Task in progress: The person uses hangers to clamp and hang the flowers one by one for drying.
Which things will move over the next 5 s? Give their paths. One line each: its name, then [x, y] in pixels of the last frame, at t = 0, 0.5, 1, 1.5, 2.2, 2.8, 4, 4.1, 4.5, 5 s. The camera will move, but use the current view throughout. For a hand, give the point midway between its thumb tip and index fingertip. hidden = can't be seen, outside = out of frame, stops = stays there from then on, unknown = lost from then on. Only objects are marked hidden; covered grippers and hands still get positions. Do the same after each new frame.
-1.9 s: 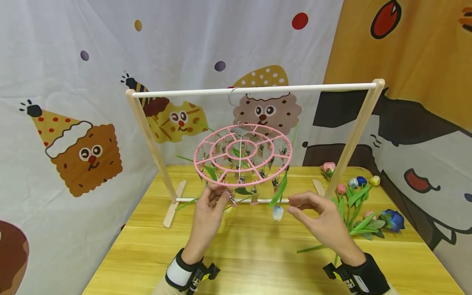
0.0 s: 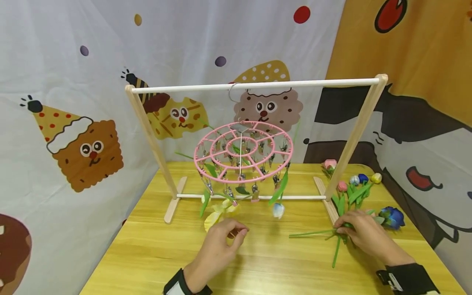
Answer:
pale pink tulip: [339, 230] [337, 220] [334, 210] [329, 204] [331, 196] [328, 195] [311, 200] [308, 200] [300, 203] [277, 210]
left hand: [250, 233] [259, 230] [265, 227] [269, 226] [268, 216] [255, 194] [227, 193] [225, 193] [209, 196] [216, 216]
right hand: [340, 232] [338, 221] [336, 214] [337, 208] [334, 199] [329, 196] [323, 194] [323, 194] [321, 195] [314, 198]

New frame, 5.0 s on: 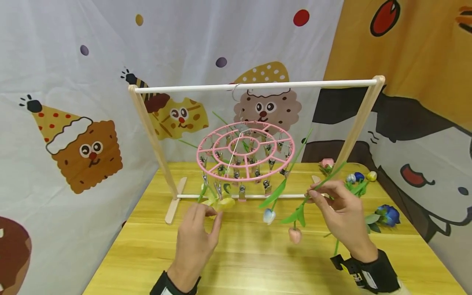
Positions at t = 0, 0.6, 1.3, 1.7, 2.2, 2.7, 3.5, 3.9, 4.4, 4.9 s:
pale pink tulip: [308, 198] [292, 201] [279, 199] [274, 196] [271, 195] [268, 196] [265, 196] [264, 196] stops
left hand: [220, 215] [243, 191] [251, 189] [253, 190] [250, 189] [247, 189] [245, 195] [248, 194] [250, 192] [254, 190]
right hand: [316, 195] [299, 196] [288, 197] [282, 191] [280, 190] [278, 190] [276, 192] stops

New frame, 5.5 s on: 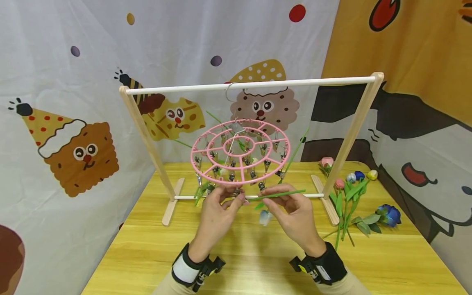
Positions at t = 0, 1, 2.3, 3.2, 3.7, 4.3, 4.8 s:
pale pink tulip: [254, 197] [243, 198] stops
left hand: [246, 192] [233, 189] [215, 193] [219, 217] [247, 233] [262, 232] [268, 229]
right hand: [269, 199] [281, 203] [316, 210] [345, 233] [343, 231] [342, 218] [342, 207]

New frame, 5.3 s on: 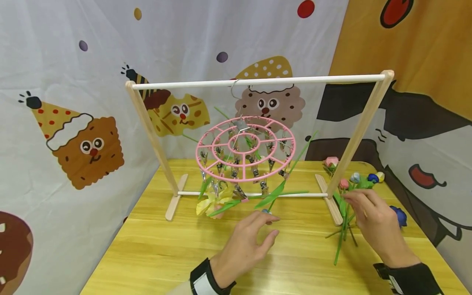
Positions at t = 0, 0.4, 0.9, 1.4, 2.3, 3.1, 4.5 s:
dark blue tulip: [357, 189] [350, 185] [345, 185] [336, 184] [307, 193] [292, 204] [263, 197]
left hand: [282, 228] [286, 223] [271, 210] [267, 205] [266, 195] [261, 189] [248, 193]
right hand: [351, 200] [351, 192] [352, 184] [346, 178] [314, 183] [312, 186] [291, 185]

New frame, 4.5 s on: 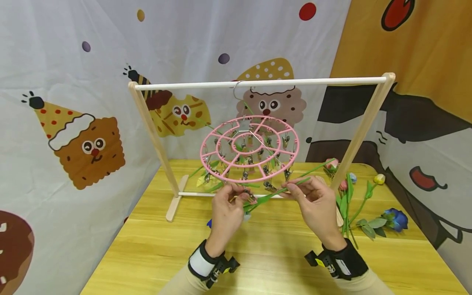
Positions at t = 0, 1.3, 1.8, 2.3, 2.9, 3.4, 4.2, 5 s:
dark blue tulip: [264, 198] [261, 197] [264, 194] [267, 196] [253, 199] stops
left hand: [249, 194] [250, 191] [246, 191] [241, 192] [229, 191] [221, 188] [207, 198] [242, 224]
right hand: [292, 187] [287, 190] [287, 193] [293, 198] [301, 205] [309, 205] [350, 210] [349, 223]

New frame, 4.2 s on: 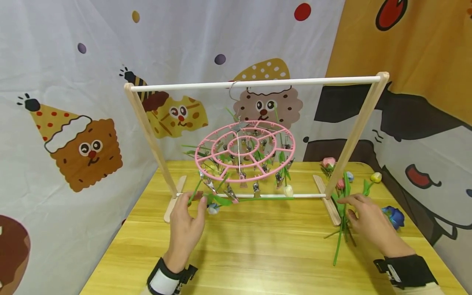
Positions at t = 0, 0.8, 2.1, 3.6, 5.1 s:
dark blue tulip: [246, 199] [246, 199] [246, 199] [254, 197] [223, 202]
blue rose with dark leaves: [389, 218] [389, 218] [384, 219] [361, 206] [294, 203]
left hand: [205, 198] [240, 223] [273, 230] [278, 193] [254, 184]
right hand: [347, 209] [347, 222] [354, 224] [328, 201] [294, 195]

